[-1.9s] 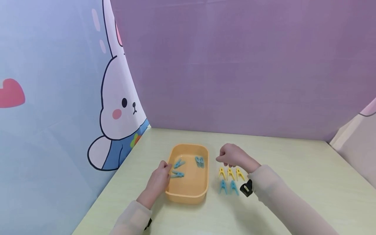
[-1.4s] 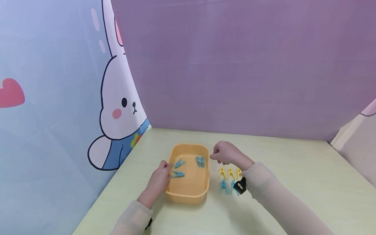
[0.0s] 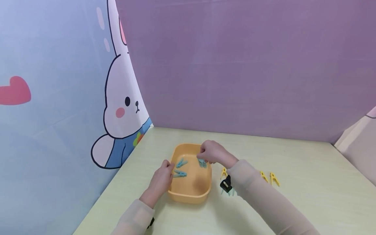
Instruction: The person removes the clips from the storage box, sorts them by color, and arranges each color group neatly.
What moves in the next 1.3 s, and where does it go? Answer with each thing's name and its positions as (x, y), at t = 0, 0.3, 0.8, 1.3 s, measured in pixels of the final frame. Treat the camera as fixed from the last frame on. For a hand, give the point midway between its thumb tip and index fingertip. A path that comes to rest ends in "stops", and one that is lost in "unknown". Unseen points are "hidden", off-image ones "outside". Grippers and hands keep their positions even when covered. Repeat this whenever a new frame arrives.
right hand: (200, 158) (197, 159) (188, 162) (185, 161)

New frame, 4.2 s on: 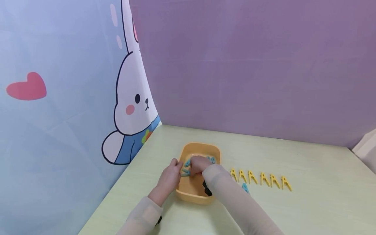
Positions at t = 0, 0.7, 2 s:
blue plastic clothespin: (186, 172) (189, 165) (201, 156)
right hand: (192, 175) (194, 167) (205, 157)

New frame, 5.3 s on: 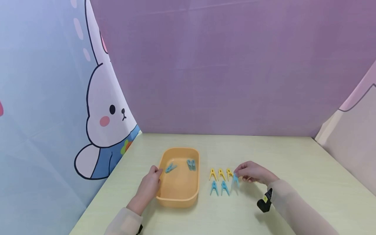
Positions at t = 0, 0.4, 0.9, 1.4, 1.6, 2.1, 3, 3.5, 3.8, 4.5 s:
blue plastic clothespin: (235, 180) (237, 186) (237, 188) stops
right hand: (234, 174) (235, 179) (234, 182) (234, 182) (234, 181) (231, 175) (211, 158) (202, 154) (197, 152) (187, 152)

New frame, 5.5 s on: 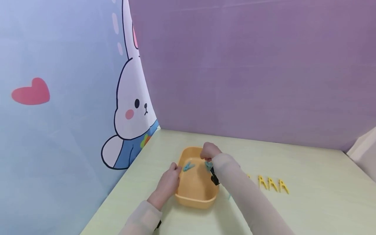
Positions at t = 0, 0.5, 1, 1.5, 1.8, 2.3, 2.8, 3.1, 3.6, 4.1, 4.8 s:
blue plastic clothespin: (207, 166) (207, 166) (205, 164) (204, 162) (202, 160) (201, 154) (209, 148) (215, 145) (227, 147) (238, 146) (252, 150)
right hand: (204, 157) (206, 159) (206, 161) (205, 162) (205, 161) (206, 153) (214, 151) (218, 150) (230, 151) (241, 151) (255, 153)

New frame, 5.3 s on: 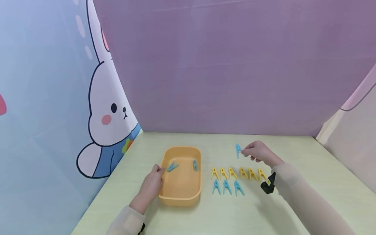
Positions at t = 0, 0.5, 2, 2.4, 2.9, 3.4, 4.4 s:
blue plastic clothespin: (238, 150) (244, 159) (248, 186) stops
right hand: (241, 154) (246, 163) (251, 190) (252, 191) (250, 183) (236, 170) (215, 157)

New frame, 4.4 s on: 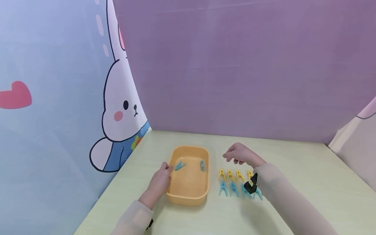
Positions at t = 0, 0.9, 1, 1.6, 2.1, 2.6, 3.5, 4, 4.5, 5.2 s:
blue plastic clothespin: (203, 165) (203, 165) (203, 165) (203, 165) (203, 165) hidden hidden hidden hidden (189, 156)
right hand: (223, 158) (202, 151) (200, 151) (196, 152) (191, 154) (193, 159) (197, 159) (197, 160) (198, 159) (195, 155)

